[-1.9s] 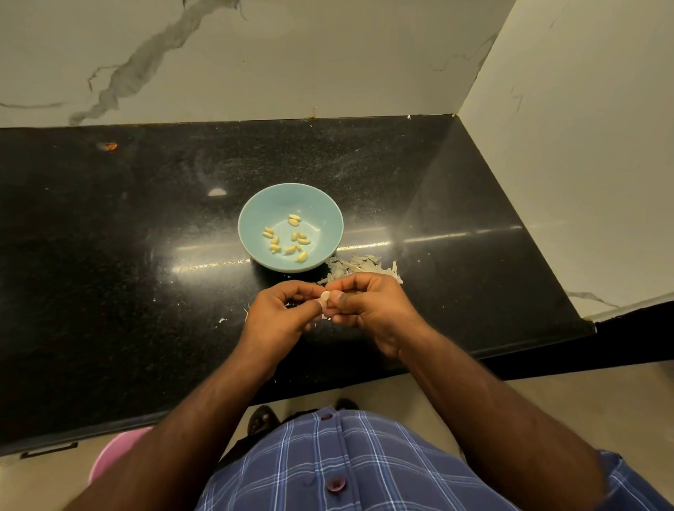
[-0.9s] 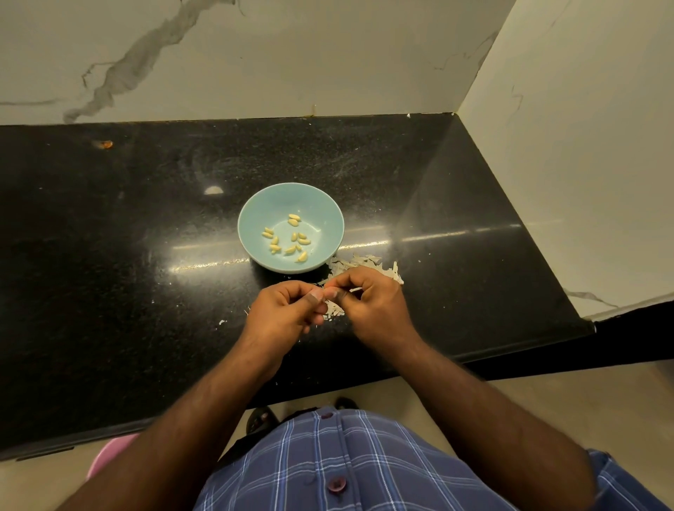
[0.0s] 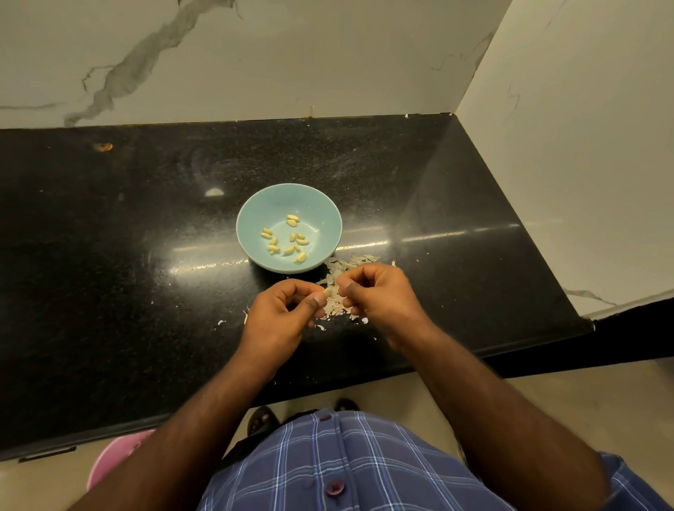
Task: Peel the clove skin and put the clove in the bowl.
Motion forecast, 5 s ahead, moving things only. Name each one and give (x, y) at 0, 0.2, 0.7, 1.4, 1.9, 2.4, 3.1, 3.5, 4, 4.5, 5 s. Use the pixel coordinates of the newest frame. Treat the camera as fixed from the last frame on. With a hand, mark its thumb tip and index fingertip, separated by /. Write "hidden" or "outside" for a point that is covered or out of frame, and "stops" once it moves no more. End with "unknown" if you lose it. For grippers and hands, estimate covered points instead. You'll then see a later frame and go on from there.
right hand: (343, 283)/(340, 286) (339, 294)/(333, 278) (330, 293)/(321, 280) (332, 303)/(337, 293) (334, 297)/(331, 285) (336, 289)/(333, 279) (347, 288)/(338, 271) (328, 302)/(324, 279) (332, 292)/(322, 284) (330, 289)/(323, 281) (332, 287)/(329, 287)

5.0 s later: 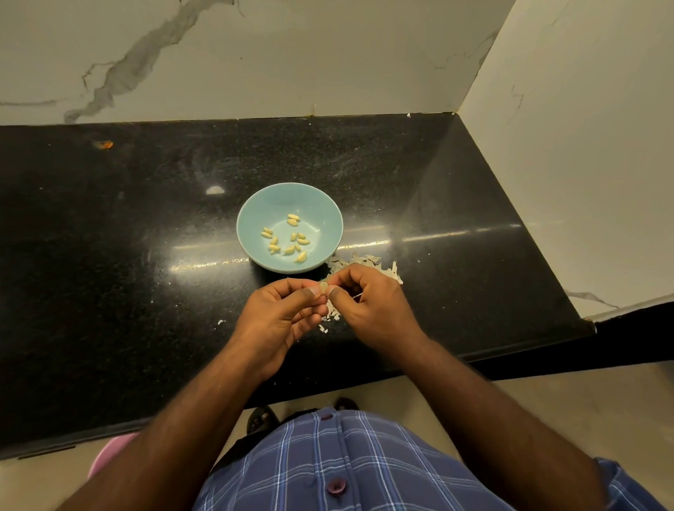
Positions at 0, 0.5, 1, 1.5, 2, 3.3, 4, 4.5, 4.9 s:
right hand: (333, 287)/(330, 288) (333, 292)/(328, 276) (330, 291)/(332, 288) (334, 282)/(330, 278) (334, 288)/(334, 277) (328, 296)/(320, 275) (332, 288)/(326, 286) (328, 295)/(327, 276) (328, 300)/(324, 278)

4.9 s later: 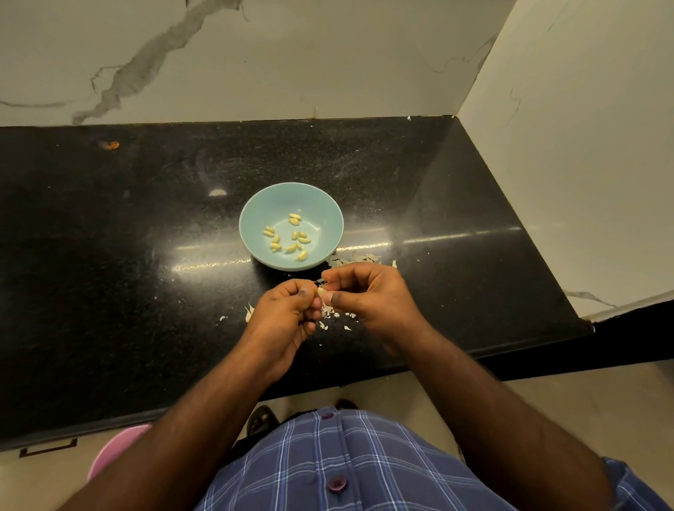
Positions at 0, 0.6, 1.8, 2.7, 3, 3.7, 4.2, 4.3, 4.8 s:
garlic clove: (322, 294) (331, 290) (324, 296) (324, 290) (318, 288) (327, 288) (321, 225) (303, 221) (281, 248)
left hand: (310, 289)/(322, 293) (325, 291)/(326, 288) (318, 297)/(332, 297) (313, 290)/(318, 288) (308, 288)/(309, 285) (325, 289)/(317, 285) (284, 283)/(292, 274) (279, 284)/(285, 277) (263, 288)/(269, 281)
right hand: (327, 296)/(324, 274) (330, 299)/(332, 288) (333, 289)/(328, 272) (352, 277)/(343, 275) (353, 275)/(345, 269) (324, 287)/(321, 273) (319, 226)/(316, 218) (310, 220)/(308, 212) (350, 289)/(338, 281)

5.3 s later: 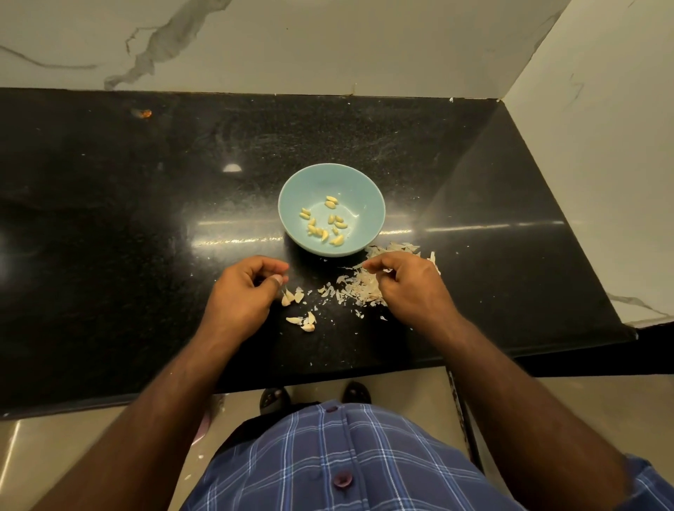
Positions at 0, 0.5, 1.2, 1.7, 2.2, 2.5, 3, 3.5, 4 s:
garlic clove: (310, 321) (307, 325) (310, 308) (311, 305) (326, 298) (338, 285) (361, 275) (366, 283) (368, 286)
left hand: (278, 275)/(287, 266) (279, 296)/(283, 281) (292, 289)/(291, 276) (298, 285)/(297, 274) (316, 288)/(320, 282) (336, 290)/(335, 280) (358, 278)/(357, 273) (360, 284)/(360, 281) (364, 288)/(363, 284)
right hand: (378, 269)/(365, 261) (304, 326)/(303, 312) (308, 311)/(305, 300) (311, 311)/(306, 302) (328, 297)/(323, 283) (342, 285)/(342, 265) (362, 275)/(364, 259) (363, 285)/(371, 265) (373, 284)/(380, 267)

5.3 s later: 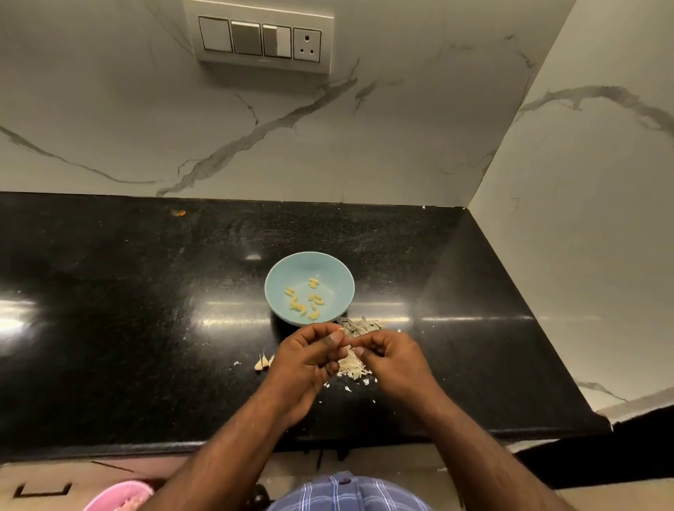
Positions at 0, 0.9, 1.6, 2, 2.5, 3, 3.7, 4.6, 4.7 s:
garlic clove: (345, 339) (352, 333) (336, 341) (325, 349) (324, 351) (328, 359) (321, 350) stops
left hand: (342, 339)/(343, 332) (351, 338)/(352, 328) (328, 346)/(336, 338) (322, 349)/(325, 343) (320, 350)/(326, 348) (323, 354)/(331, 356) (319, 347)/(326, 344) stops
right hand: (357, 349)/(351, 344) (353, 334)/(351, 317) (357, 344)/(347, 336) (352, 345)/(344, 331) (332, 355)/(327, 339) (332, 362)/(332, 350) (326, 350)/(327, 335) (345, 342)/(339, 337) (349, 342)/(339, 338)

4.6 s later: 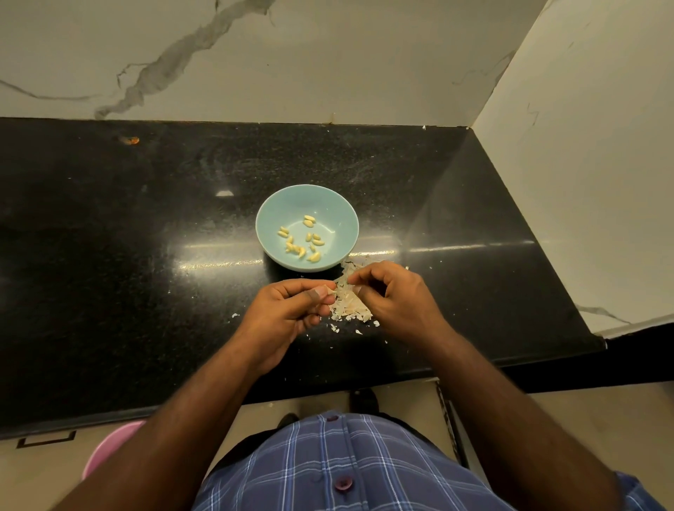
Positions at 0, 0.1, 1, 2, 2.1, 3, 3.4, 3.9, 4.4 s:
left hand: (323, 293)/(333, 287) (324, 294)/(334, 286) (331, 303)/(336, 292) (332, 301)/(334, 285) (334, 302)/(335, 287) (326, 294)/(328, 287) (332, 300)/(336, 289) stops
right hand: (357, 286)/(350, 281) (360, 286)/(349, 282) (340, 295)/(342, 303) (335, 301)/(333, 288) (337, 299)/(333, 290) (349, 299)/(344, 285) (342, 296)/(340, 297) (343, 300)/(344, 301) (344, 306)/(343, 305)

